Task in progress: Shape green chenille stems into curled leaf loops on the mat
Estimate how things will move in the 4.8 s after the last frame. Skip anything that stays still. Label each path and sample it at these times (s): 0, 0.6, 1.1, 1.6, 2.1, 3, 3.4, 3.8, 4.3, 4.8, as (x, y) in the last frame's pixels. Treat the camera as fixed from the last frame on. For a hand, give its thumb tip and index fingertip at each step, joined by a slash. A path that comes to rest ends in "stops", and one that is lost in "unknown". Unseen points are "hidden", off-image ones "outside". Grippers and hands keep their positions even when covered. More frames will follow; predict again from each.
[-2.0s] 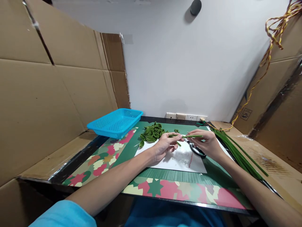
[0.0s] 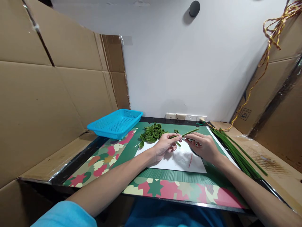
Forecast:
left hand: (183, 136)/(183, 138) (182, 136)/(182, 139) (181, 136)/(180, 140) (181, 138)/(182, 140) (181, 139)/(182, 141) (185, 141)/(183, 142) (183, 141)/(184, 142) (184, 141)/(184, 142) (184, 140)/(183, 140) (184, 142)/(187, 144)
right hand: (188, 139)/(183, 138) (190, 140)/(183, 138) (189, 141)/(180, 135) (187, 143)/(179, 136) (188, 143)/(180, 139) (189, 142)/(184, 141) (190, 141)/(183, 140) (189, 143)/(183, 141) (187, 140)/(183, 140) (185, 140)/(191, 145)

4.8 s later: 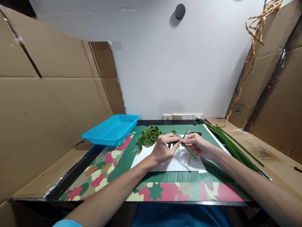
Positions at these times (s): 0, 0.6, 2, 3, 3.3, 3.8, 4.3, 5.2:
green stem: (182, 141) (180, 139) (179, 138) (178, 136) (180, 139) (182, 136) (180, 136) (177, 139)
left hand: (182, 143)/(184, 145) (180, 139)/(180, 141) (179, 138)/(179, 141) (180, 137)/(179, 137) (181, 140)/(182, 142) (180, 137)/(179, 138) (178, 134)/(177, 135) (177, 134)/(179, 139)
right hand: (181, 140)/(189, 145) (187, 142)/(181, 139) (185, 141)/(181, 139) (183, 136)/(180, 136) (180, 139)/(180, 143) (184, 134)/(185, 141) (181, 137)/(182, 143) (180, 141)/(178, 141)

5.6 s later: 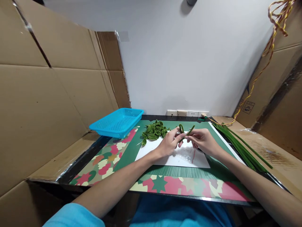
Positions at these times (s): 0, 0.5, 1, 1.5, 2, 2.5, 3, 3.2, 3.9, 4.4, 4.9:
green stem: (183, 132) (183, 135) (183, 136) (190, 130) (184, 133) (184, 133) (185, 132) (184, 132) (183, 133) stops
left hand: (186, 133)/(186, 137) (187, 142)/(182, 150) (187, 146)/(185, 152) (188, 138)/(186, 141) (188, 134)/(183, 137) (187, 133)/(183, 134) (186, 133)/(185, 133) (187, 134)/(186, 138) (185, 132)/(184, 135) (186, 134)/(182, 139) (185, 134)/(184, 137)
right hand: (185, 136)/(186, 141) (187, 138)/(191, 144) (185, 140)/(189, 145) (189, 130)/(195, 138) (186, 134)/(192, 143) (185, 134)/(189, 144) (186, 132)/(190, 141) (186, 133)/(190, 141) (187, 131)/(189, 136) (187, 132)/(190, 139) (186, 133)/(190, 139)

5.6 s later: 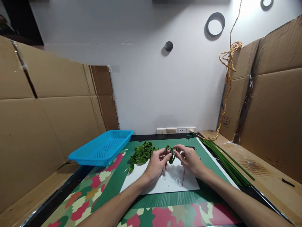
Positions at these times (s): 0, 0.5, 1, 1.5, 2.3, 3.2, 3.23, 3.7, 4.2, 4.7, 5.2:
green stem: (172, 154) (169, 153) (171, 155) (171, 155) (171, 160) (170, 160) (170, 160) (171, 162) (171, 163) (172, 162) (171, 158)
left hand: (173, 153)/(172, 155) (170, 149)/(168, 151) (173, 153)/(172, 155) (172, 153)/(171, 155) (174, 155)/(171, 159) (174, 156)/(172, 159) (174, 156)/(172, 160) (175, 158)/(172, 165) (175, 158)/(172, 161) (175, 156)/(174, 159) (174, 155)/(172, 156)
right hand: (174, 152)/(172, 151) (174, 151)/(174, 148) (173, 152)/(173, 149) (173, 152)/(171, 152) (172, 156)/(169, 157) (171, 158)/(172, 153) (171, 158)/(171, 153) (174, 160)/(173, 154) (173, 160)/(172, 156) (173, 159)/(172, 154) (172, 156)/(172, 153)

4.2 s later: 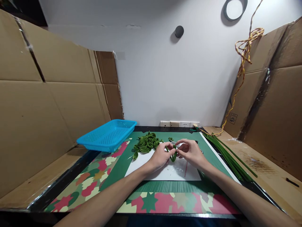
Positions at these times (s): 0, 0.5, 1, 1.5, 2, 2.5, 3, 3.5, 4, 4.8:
left hand: (178, 149)/(175, 152) (178, 148)/(176, 150) (177, 146)/(174, 147) (177, 144)/(173, 144) (178, 144)/(176, 148) (179, 147)/(178, 150) (178, 146)/(178, 149) (180, 149)/(178, 153) stops
right hand: (175, 151)/(175, 147) (175, 149)/(175, 145) (175, 147)/(175, 144) (176, 145)/(174, 141) (178, 145)/(176, 146) (179, 147)/(178, 149) (179, 148)/(178, 148) (179, 150)/(180, 152) (179, 151)/(179, 153) (182, 146)/(182, 150)

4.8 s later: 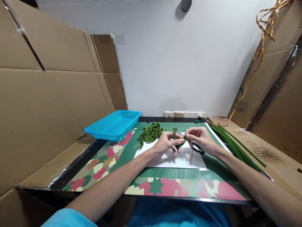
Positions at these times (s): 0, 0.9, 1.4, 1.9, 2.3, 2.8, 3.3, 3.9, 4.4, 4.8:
green stem: (180, 143) (182, 138) (186, 147) (183, 142) (180, 141) (179, 142) (181, 146) (182, 143) (185, 148) (182, 140)
left hand: (186, 140)/(184, 141) (188, 143)/(186, 147) (190, 148)/(190, 158) (187, 141)/(186, 145) (185, 139)/(183, 142) (186, 139)/(183, 142) (190, 142)/(186, 146) (189, 141)/(187, 146) (192, 150)/(190, 153) (187, 140)/(187, 143)
right hand: (186, 135)/(186, 138) (189, 127)/(184, 131) (184, 135)/(177, 135) (187, 131)/(183, 132) (187, 134)/(187, 136) (185, 136)/(186, 139) (187, 139)/(189, 141) (187, 132)/(181, 129) (184, 140)/(178, 140) (185, 137)/(184, 138)

